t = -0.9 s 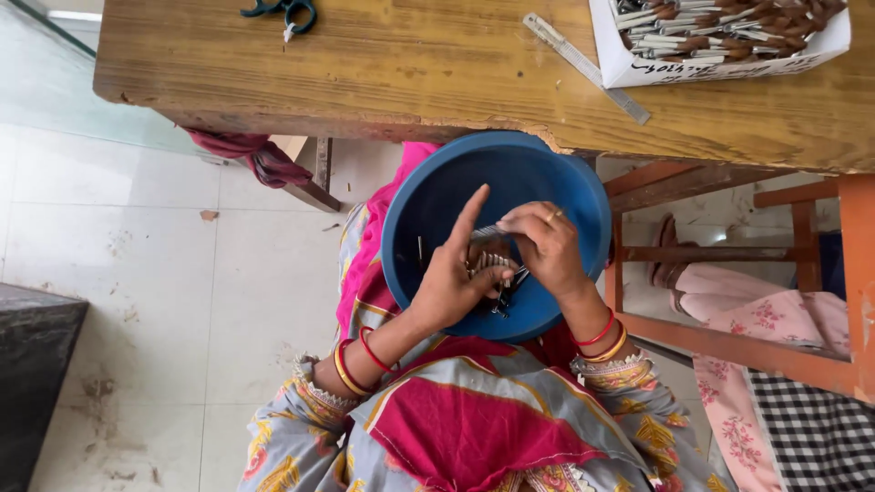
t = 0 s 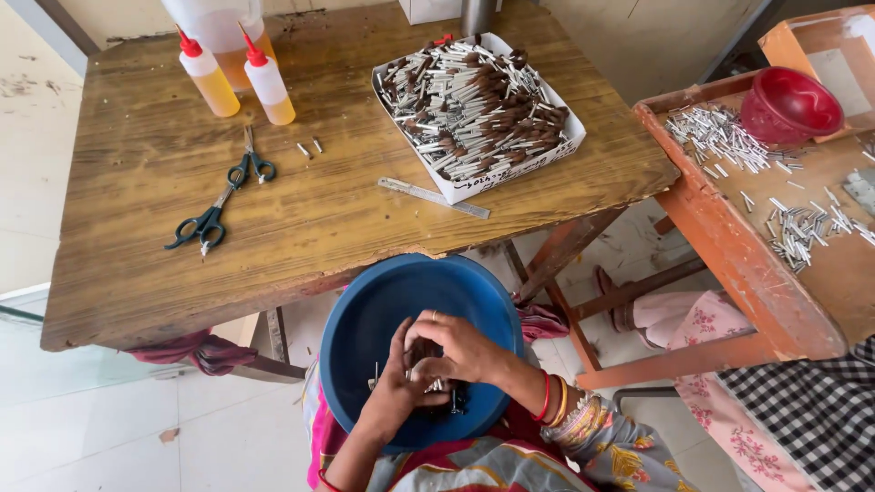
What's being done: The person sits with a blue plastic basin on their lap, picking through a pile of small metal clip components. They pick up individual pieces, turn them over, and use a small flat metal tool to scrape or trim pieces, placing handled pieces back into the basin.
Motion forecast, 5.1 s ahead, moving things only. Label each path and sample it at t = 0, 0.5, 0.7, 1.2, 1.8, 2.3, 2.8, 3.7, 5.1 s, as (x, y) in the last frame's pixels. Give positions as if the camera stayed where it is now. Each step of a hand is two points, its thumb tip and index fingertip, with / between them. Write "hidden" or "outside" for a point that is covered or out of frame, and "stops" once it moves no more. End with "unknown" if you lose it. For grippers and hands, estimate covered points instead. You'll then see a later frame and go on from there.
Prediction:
bundle of brown-bristled brush tips with silver ferrules: (428, 369) (450, 333) (445, 339) (419, 385) (381, 369) (408, 367) (412, 363) (395, 368) (422, 385)
small flat metal blade: (423, 366) (429, 379) (429, 379) (419, 358) (409, 337) (409, 352) (419, 339) (412, 350) hidden
left hand: (430, 364)/(418, 322) (411, 374)/(405, 345) (413, 399)/(418, 380) (433, 374)/(430, 349) (384, 352)/(379, 333) (415, 362)/(388, 319) (430, 371)/(382, 309) (420, 364)/(367, 311) (422, 375)/(422, 352)
right hand: (412, 382)/(395, 349) (440, 306)/(458, 320) (438, 315)/(457, 327) (410, 406)/(381, 360) (432, 344)/(421, 334) (435, 339)/(424, 339) (440, 333)/(429, 332) (429, 339)/(425, 336) (409, 401)/(384, 364)

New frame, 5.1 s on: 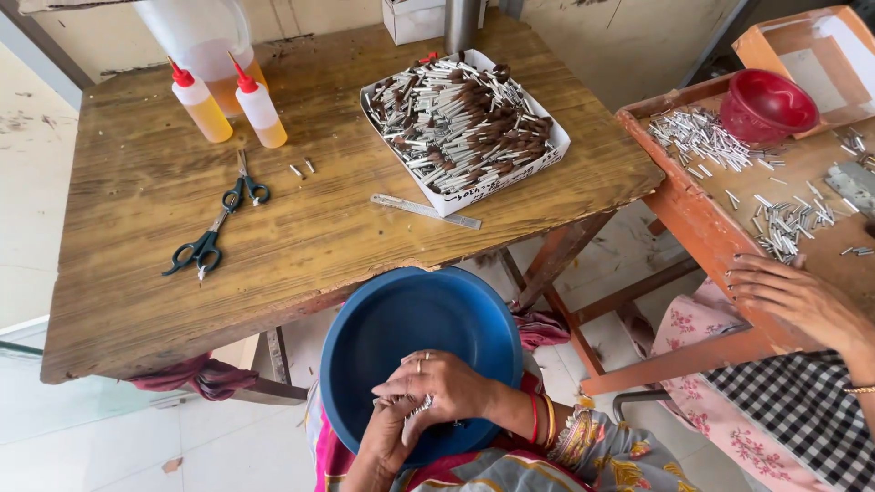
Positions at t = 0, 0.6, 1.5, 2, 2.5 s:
bundle of brown-bristled brush tips with silver ferrules: (414, 406) (389, 386) (404, 380) (393, 376) (389, 377)
left hand: (414, 395)/(413, 372) (380, 372)/(375, 358) (417, 386)/(368, 330) (408, 380)/(356, 331) (412, 378)/(357, 326)
right hand: (403, 422)/(377, 385) (419, 380)/(406, 375) (425, 346)/(412, 346) (423, 350)/(416, 352) (411, 351)/(409, 345)

